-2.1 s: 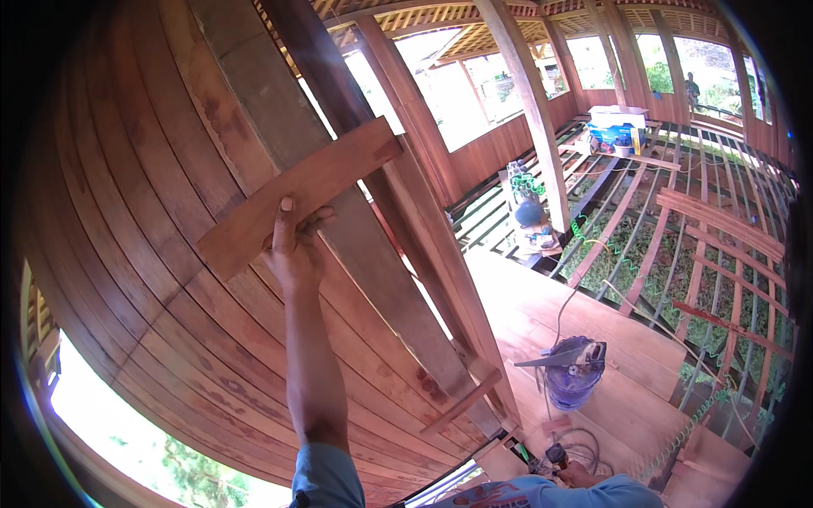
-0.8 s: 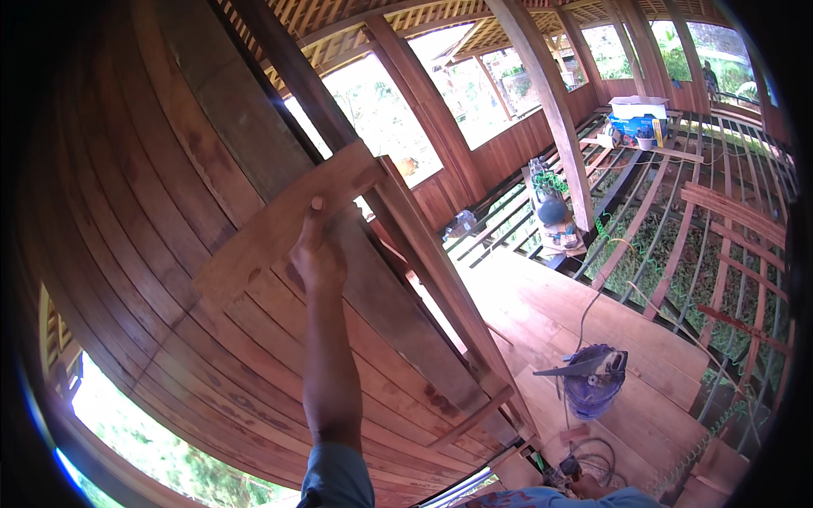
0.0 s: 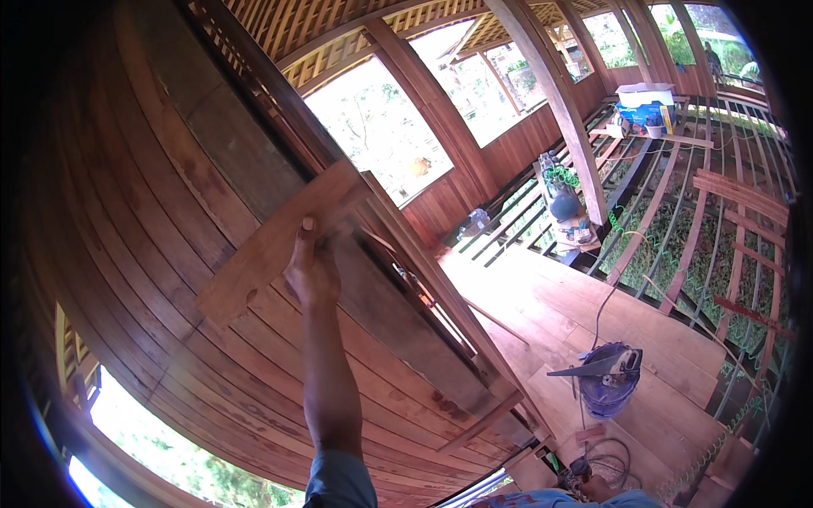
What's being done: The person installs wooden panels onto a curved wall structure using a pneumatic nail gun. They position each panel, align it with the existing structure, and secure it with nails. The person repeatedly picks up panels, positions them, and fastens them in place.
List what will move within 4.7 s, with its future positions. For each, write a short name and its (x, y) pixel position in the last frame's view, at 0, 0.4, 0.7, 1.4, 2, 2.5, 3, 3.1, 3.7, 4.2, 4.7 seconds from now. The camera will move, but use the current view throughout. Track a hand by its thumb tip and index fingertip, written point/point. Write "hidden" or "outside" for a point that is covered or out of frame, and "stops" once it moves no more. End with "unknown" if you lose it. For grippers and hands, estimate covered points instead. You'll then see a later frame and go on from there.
orange pneumatic nail gun: (578, 472) (583, 449) (575, 390) (474, 222) (431, 193) (426, 189) (421, 187) (422, 186) (409, 191) (411, 187) (413, 170)
left hand: (303, 220)/(305, 208) (309, 219)/(311, 208) (315, 215)/(321, 203) (321, 211)/(324, 199) stops
right hand: (579, 489)/(586, 486) (578, 465)/(580, 467) (570, 409)/(573, 413) (473, 275)/(467, 247) (425, 232)/(430, 225) (423, 230)/(423, 218) (423, 225)/(423, 215) (430, 226)/(424, 215) (409, 228)/(412, 218) (417, 223)/(417, 218) (426, 205)/(422, 208)

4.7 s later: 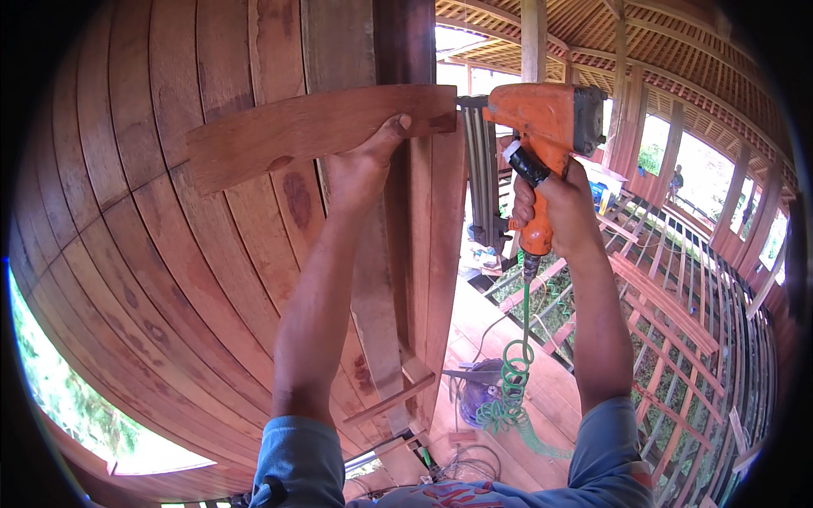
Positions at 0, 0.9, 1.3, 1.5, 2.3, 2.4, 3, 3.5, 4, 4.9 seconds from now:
orange pneumatic nail gun: (533, 140) (521, 140) (520, 139) (523, 145) (514, 155) (517, 153) (519, 137) (575, 213) (520, 392) (476, 483)
short wooden plank: (320, 127) (319, 124) (318, 123) (318, 123) (320, 125) (320, 124) (319, 124) (323, 124) (364, 116) hidden
left hand: (406, 119)/(399, 111) (413, 118)/(401, 110) (415, 116)/(402, 106) (415, 118)/(400, 109) (409, 120)/(401, 111) (407, 120)/(399, 112) (411, 120)/(400, 112) (406, 120)/(387, 109) (396, 92)/(391, 66) (414, 128)/(392, 94)
right hand: (527, 171)/(518, 171) (516, 176)/(500, 167) (516, 181)/(503, 175) (512, 182)/(500, 176) (514, 205)/(496, 180) (514, 201)/(496, 179) (512, 170)/(506, 180) (559, 249)/(547, 221) (515, 408)/(513, 404) (472, 499)/(477, 503)

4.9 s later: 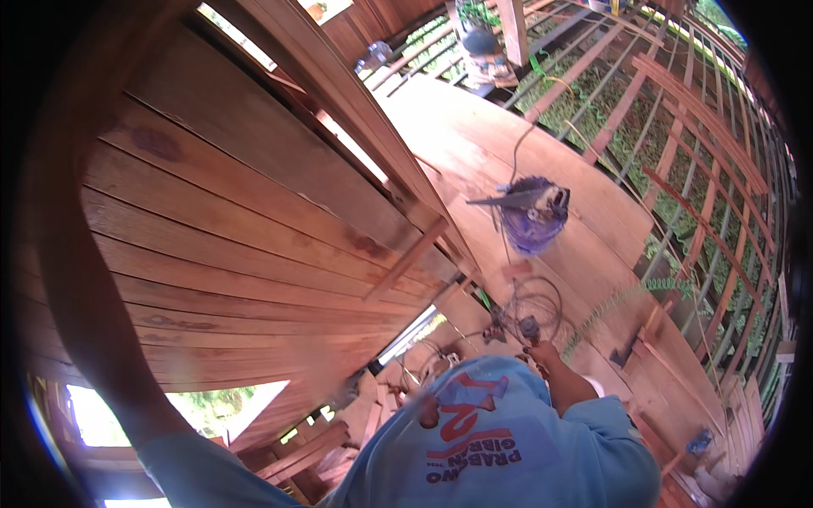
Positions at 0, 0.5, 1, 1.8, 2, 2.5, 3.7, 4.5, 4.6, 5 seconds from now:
orange pneumatic nail gun: (530, 331) (532, 342) (515, 373) (527, 420) (547, 407) (557, 348) (458, 385) (411, 392) (405, 395) (400, 397)
right hand: (527, 351)/(534, 355) (533, 362)/(540, 360) (504, 391)/(523, 382) (512, 430)/(521, 431) (531, 418)/(538, 415) (558, 370)/(556, 366) (468, 395)/(481, 386) (429, 400)/(433, 395) (421, 406)/(428, 398) (408, 409)/(419, 396)

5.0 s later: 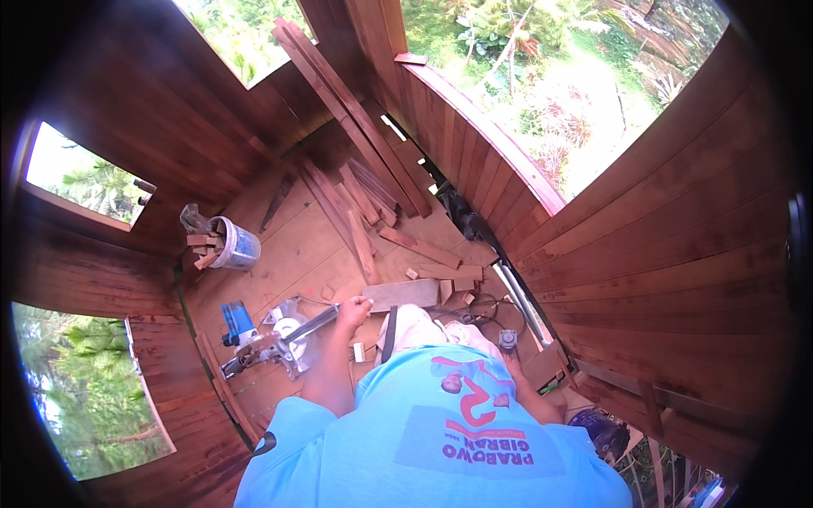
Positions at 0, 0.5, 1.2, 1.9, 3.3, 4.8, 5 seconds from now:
orange pneumatic nail gun: (508, 342) (510, 326) (455, 293) (432, 286) (439, 287) (499, 389) (517, 415)
long wooden plank: (352, 131) (352, 131) (352, 131) (349, 137) (372, 124) (531, 368) (474, 396)
left hand: (371, 301)/(370, 303) (359, 285)/(355, 290) (361, 140)/(359, 145) (362, 131)/(357, 132) (359, 94)/(365, 106) (463, 237)/(468, 255) (470, 268)/(469, 285)
right hand: (499, 354)/(505, 360) (504, 345)/(505, 349) (445, 305)/(452, 304) (420, 290)/(428, 291) (424, 296)/(434, 297) (497, 377)/(497, 375) (497, 406)/(510, 403)

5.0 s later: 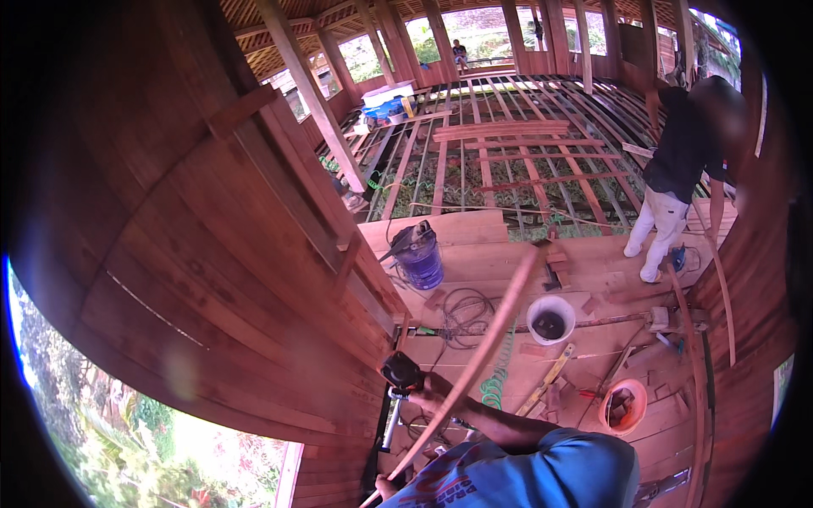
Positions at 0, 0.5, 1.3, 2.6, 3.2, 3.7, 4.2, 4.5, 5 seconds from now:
orange pneumatic nail gun: (401, 380) (414, 401) hidden (435, 246) (419, 233) (407, 232) (408, 215) stops
long wooden plank: (460, 387) (540, 425) (415, 291) hidden (289, 166) (297, 160) (293, 170) (288, 186) (274, 222)
left hand: (378, 474)/(391, 466) (403, 446)/(409, 448) (305, 235)/(310, 249) (299, 116)/(298, 125) (273, 127)/(268, 128) (281, 122)/(271, 126) (282, 121)/(270, 126) (275, 124)/(261, 129) (245, 134)/(232, 135)
right hand: (407, 398)/(402, 391) (428, 416)/(412, 397) (379, 331)/(369, 310) (438, 256)/(437, 252) (428, 243)/(421, 240) (419, 241)/(410, 237) (415, 224)/(410, 222) (419, 219)/(415, 219) (423, 218)/(419, 219)

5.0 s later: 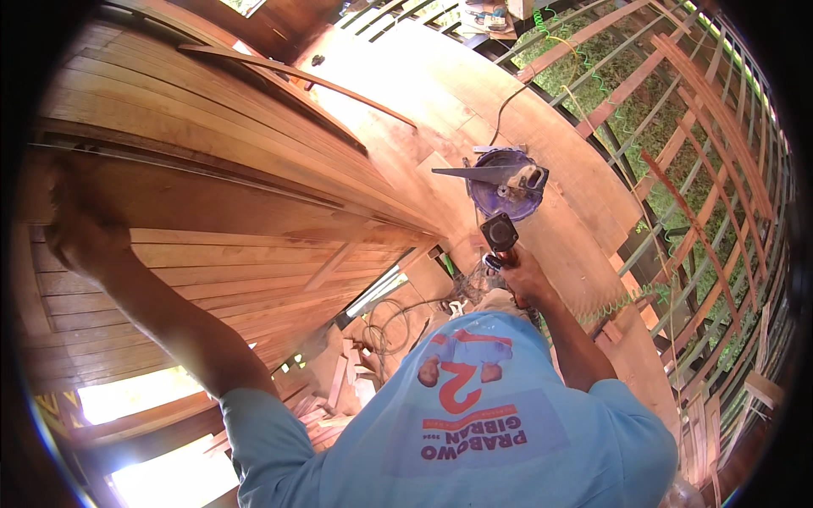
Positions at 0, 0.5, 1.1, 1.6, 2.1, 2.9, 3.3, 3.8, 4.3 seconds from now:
orange pneumatic nail gun: (499, 239) (501, 244) (497, 251) (495, 250) (488, 240) (476, 231) (477, 227) (482, 223) (475, 233)
long wooden plank: (216, 203) (221, 195) (218, 195) (194, 198) (168, 176) (190, 167) (179, 162) (163, 165) (167, 160)
left hand: (62, 179)/(56, 170) (67, 155)/(66, 146) (96, 145)/(89, 133) (119, 142)/(115, 131) (133, 146)/(138, 137) (183, 141)/(161, 144) (166, 131)/(149, 130) (145, 126)/(120, 129) (154, 118)/(131, 116)
right hand: (501, 268)/(498, 257) (498, 274)/(495, 260) (495, 279)/(490, 263) (492, 278)/(486, 266) (482, 266)/(482, 262) (477, 257)/(476, 249) (483, 256)/(477, 246) (488, 250)/(483, 243) (477, 263)/(475, 256)

